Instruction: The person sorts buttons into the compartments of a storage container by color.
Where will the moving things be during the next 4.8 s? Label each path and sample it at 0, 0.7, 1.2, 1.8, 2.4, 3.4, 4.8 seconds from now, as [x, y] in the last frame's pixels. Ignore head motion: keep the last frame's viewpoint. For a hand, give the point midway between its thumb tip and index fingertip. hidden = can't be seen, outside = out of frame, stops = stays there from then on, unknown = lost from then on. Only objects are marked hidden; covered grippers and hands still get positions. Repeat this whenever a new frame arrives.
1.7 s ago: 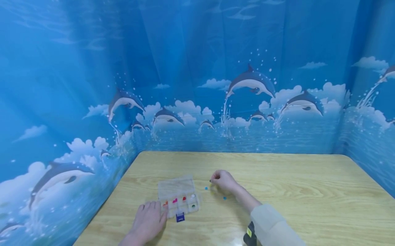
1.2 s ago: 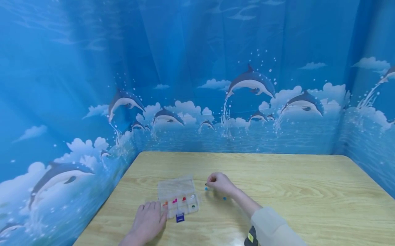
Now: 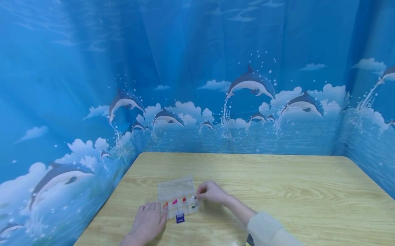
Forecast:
right hand: [196, 198] [194, 202] [196, 199] [202, 192] [210, 184] [217, 185] [217, 188]

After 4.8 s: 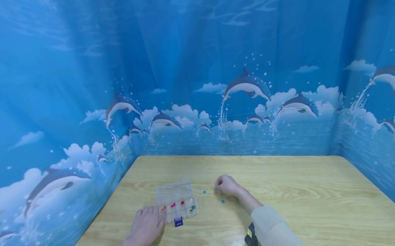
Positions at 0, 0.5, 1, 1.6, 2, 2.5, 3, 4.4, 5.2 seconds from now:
yellow button: [214, 188] [208, 187] [198, 190] [192, 194] [188, 198] [183, 204] [183, 206] [184, 210] [184, 210]
right hand: [215, 190] [208, 188] [198, 190] [191, 194] [188, 198] [184, 204] [183, 206] [201, 187] [207, 185]

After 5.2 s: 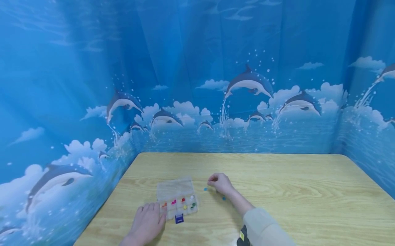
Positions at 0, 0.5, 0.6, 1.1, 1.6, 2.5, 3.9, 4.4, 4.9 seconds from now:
yellow button: [210, 189] [210, 189] [210, 189] [210, 188] [210, 189] [210, 186] [202, 186] [198, 189] [192, 194]
right hand: [208, 183] [209, 185] [209, 186] [209, 187] [210, 188] [209, 185] [202, 186] [198, 190] [192, 194]

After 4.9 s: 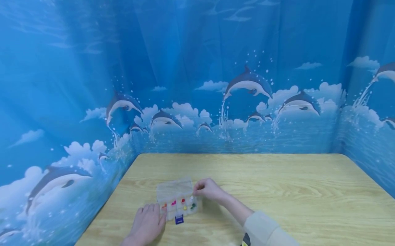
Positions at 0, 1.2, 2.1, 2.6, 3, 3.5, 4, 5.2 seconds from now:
yellow button: [193, 195] [183, 204] [184, 210] stops
right hand: [192, 195] [183, 204] [190, 197] [200, 191] [207, 188] [212, 191] [211, 194] [211, 195]

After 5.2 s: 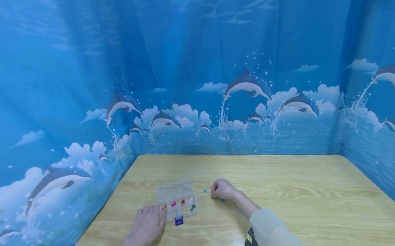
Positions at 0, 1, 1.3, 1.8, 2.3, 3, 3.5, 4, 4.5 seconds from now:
yellow button: [212, 197] [201, 194] [196, 195] [191, 197] [184, 202] [182, 207] [183, 207] stops
right hand: [211, 196] [201, 194] [196, 196] [191, 198] [185, 203] [182, 207] [182, 206] [182, 207] [182, 204]

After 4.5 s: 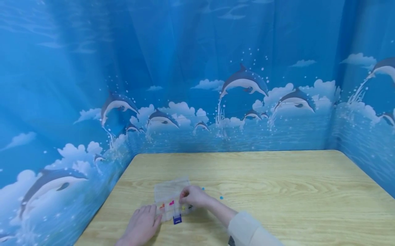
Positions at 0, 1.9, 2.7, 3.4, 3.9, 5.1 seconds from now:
light blue button: [222, 197] [222, 197] [221, 200] [212, 193] [203, 192] [176, 204]
right hand: [180, 203] [218, 196] [221, 200] [212, 193] [203, 192] [177, 205]

